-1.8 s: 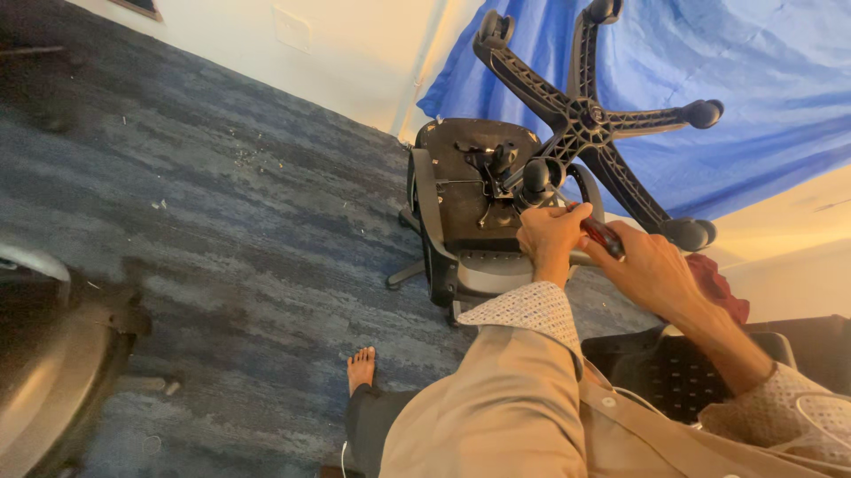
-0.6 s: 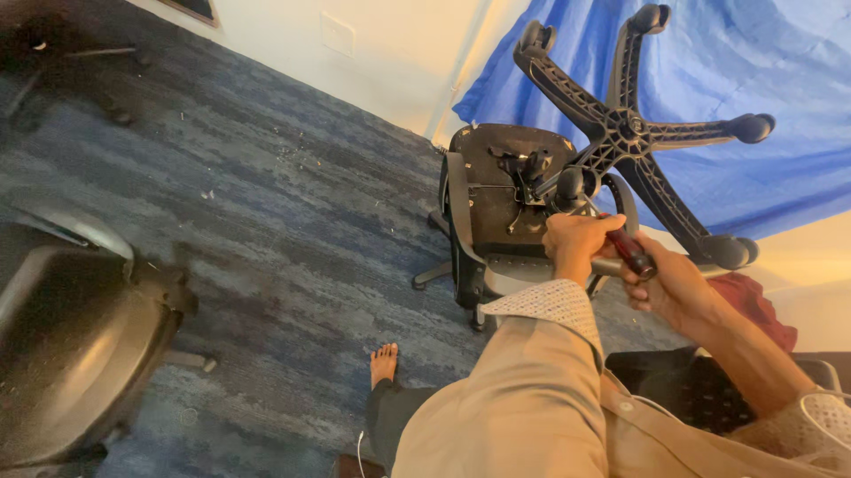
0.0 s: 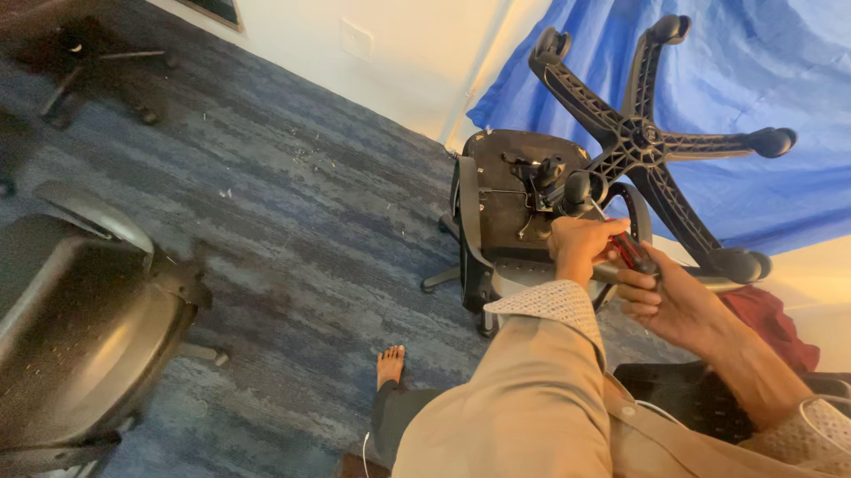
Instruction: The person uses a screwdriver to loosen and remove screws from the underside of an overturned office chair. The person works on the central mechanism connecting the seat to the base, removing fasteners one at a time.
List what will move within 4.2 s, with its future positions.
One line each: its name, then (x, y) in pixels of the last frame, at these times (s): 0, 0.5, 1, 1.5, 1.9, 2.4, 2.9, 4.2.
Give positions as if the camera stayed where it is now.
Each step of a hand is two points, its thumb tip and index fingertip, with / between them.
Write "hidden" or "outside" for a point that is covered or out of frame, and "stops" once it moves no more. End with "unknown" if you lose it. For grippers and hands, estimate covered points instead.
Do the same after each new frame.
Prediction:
right hand: (640, 243)/(620, 261) (643, 240)/(625, 266) (637, 246)/(626, 268) (633, 260)/(636, 258) (644, 247)/(619, 256) (637, 247)/(616, 264) (623, 249)/(626, 267) (636, 250)/(629, 251)

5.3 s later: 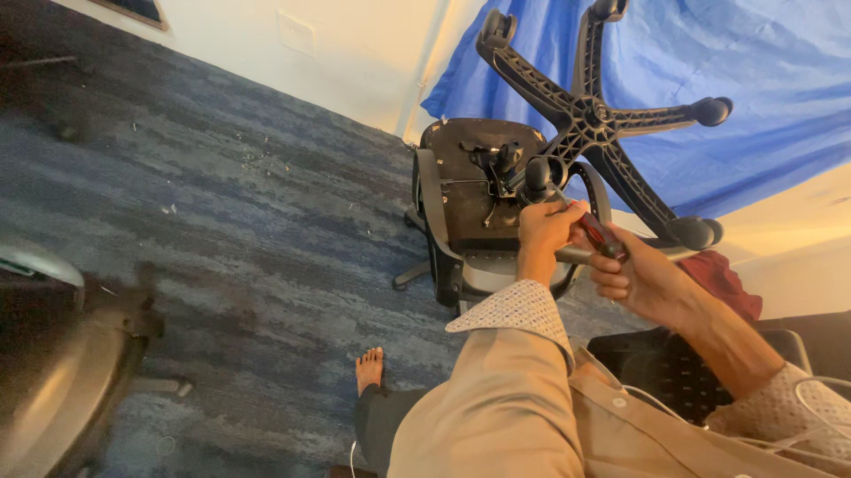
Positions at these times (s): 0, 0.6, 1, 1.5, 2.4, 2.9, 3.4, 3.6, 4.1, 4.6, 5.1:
left hand: (580, 204)/(579, 208) (578, 214)/(584, 217) (588, 212)/(580, 227) (588, 208)/(579, 221) (587, 204)/(579, 225) (585, 208)/(579, 219) (574, 211)/(583, 211) (583, 206)/(578, 212) (577, 207)/(585, 209) (591, 205)/(579, 222) (584, 206)/(575, 213)
right hand: (608, 222)/(596, 246) (616, 228)/(587, 243) (598, 244)/(595, 256) (613, 228)/(591, 240) (591, 237)/(593, 232) (590, 241)/(587, 251) (608, 228)/(580, 243) (610, 224)/(597, 254) (610, 225)/(595, 240) (591, 242)/(596, 235) (611, 222)/(595, 251)

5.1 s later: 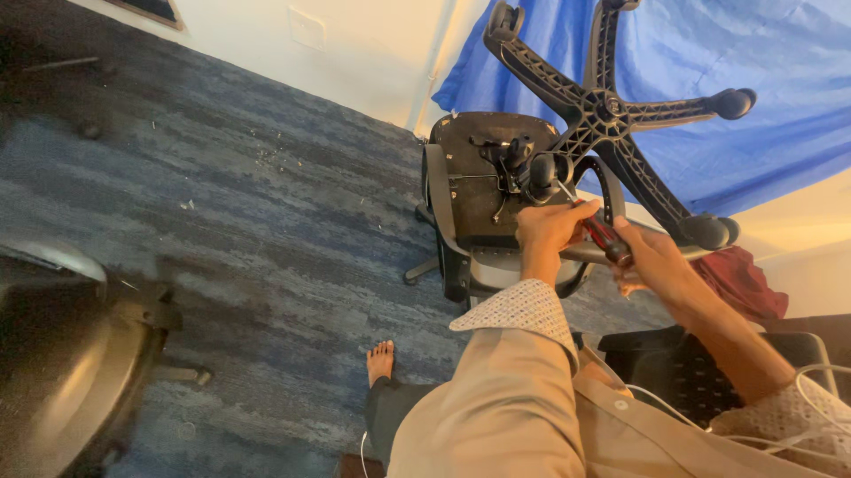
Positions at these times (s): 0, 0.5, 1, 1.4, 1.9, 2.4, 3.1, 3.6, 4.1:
right hand: (620, 219)/(603, 248) (616, 214)/(586, 237) (600, 237)/(601, 243) (611, 225)/(588, 241) (617, 224)/(586, 238) (601, 234)/(589, 250) (605, 227)/(585, 242) (607, 228)/(606, 236) (610, 226)/(582, 244)

